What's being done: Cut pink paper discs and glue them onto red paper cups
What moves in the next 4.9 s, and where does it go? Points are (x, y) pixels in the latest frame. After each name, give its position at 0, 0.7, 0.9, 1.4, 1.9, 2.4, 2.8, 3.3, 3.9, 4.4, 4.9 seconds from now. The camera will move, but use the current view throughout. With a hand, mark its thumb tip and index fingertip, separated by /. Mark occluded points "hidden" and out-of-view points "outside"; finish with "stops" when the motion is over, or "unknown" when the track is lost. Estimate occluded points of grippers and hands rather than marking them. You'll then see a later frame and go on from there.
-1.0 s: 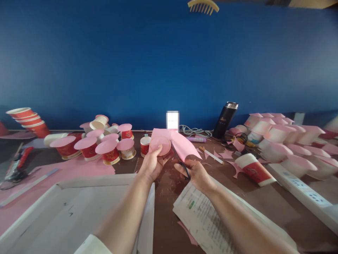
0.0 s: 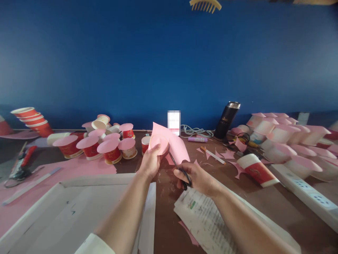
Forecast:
black-handled scissors: (179, 167) (179, 165) (178, 166) (179, 162) (182, 158) stops
pink paper sheet: (174, 143) (173, 142) (171, 142) (176, 144) (183, 142) stops
pink paper disc: (159, 145) (160, 145) (159, 144) (161, 147) (166, 148) stops
left hand: (162, 143)/(163, 143) (161, 145)/(159, 145) (160, 143)/(159, 145) (163, 143)/(163, 146) (169, 146)/(169, 147) (169, 147)/(170, 146) (170, 147)/(170, 145) (169, 146)/(170, 147) (169, 146)/(170, 147) (170, 147)/(170, 148) (168, 147)/(167, 148)
right hand: (175, 171)/(175, 177) (178, 169)/(178, 173) (177, 171)/(178, 174) (177, 166)/(177, 169) (180, 160)/(177, 162) (180, 160)/(179, 165) (179, 161)/(179, 165) (180, 160)/(180, 167) (180, 161)/(178, 165) (179, 161)/(176, 162) (179, 161)/(175, 160)

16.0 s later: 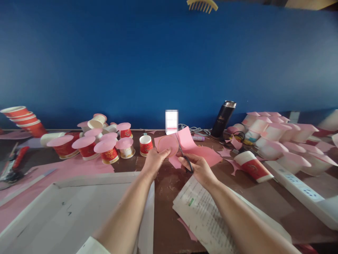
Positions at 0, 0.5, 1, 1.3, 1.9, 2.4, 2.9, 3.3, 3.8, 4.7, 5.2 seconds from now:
pink paper sheet: (193, 150) (192, 150) (193, 150) (193, 150) (192, 150) (193, 151) (193, 151) (193, 151) (191, 147) (181, 149) (181, 150)
left hand: (172, 147)/(170, 148) (171, 148)/(170, 149) (171, 148)/(169, 150) (170, 147)/(169, 150) (170, 147)/(169, 150) (169, 146)/(168, 149) (168, 146)/(167, 149) (168, 146)/(168, 147) (167, 146)/(164, 152) stops

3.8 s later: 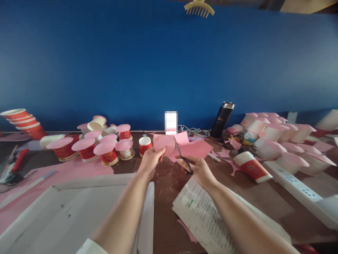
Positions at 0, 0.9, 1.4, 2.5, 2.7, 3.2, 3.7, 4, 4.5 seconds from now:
pink paper sheet: (190, 148) (180, 150) (180, 151) (177, 154) (176, 157) stops

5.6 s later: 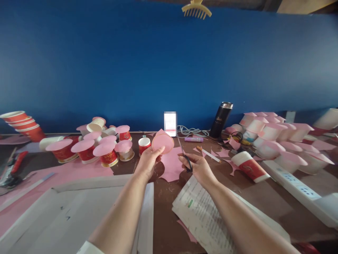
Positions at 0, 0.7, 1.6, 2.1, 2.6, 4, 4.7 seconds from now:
black-handled scissors: (184, 155) (192, 151) (182, 157) (186, 155) (184, 154) (185, 154) (182, 156)
pink paper disc: (163, 143) (177, 153) (166, 151) (161, 148) (165, 150) (166, 141) (170, 144)
left hand: (165, 146)/(163, 149) (179, 160)/(176, 161) (169, 149)/(167, 149) (164, 149)/(161, 148) (167, 150)/(163, 153) (169, 141)/(168, 143) (172, 144)/(169, 143)
right hand: (179, 156)/(178, 155) (185, 155)/(187, 151) (175, 160)/(177, 156) (178, 156)/(179, 155) (178, 155)/(178, 155) (180, 155)/(179, 151) (178, 158)/(175, 154)

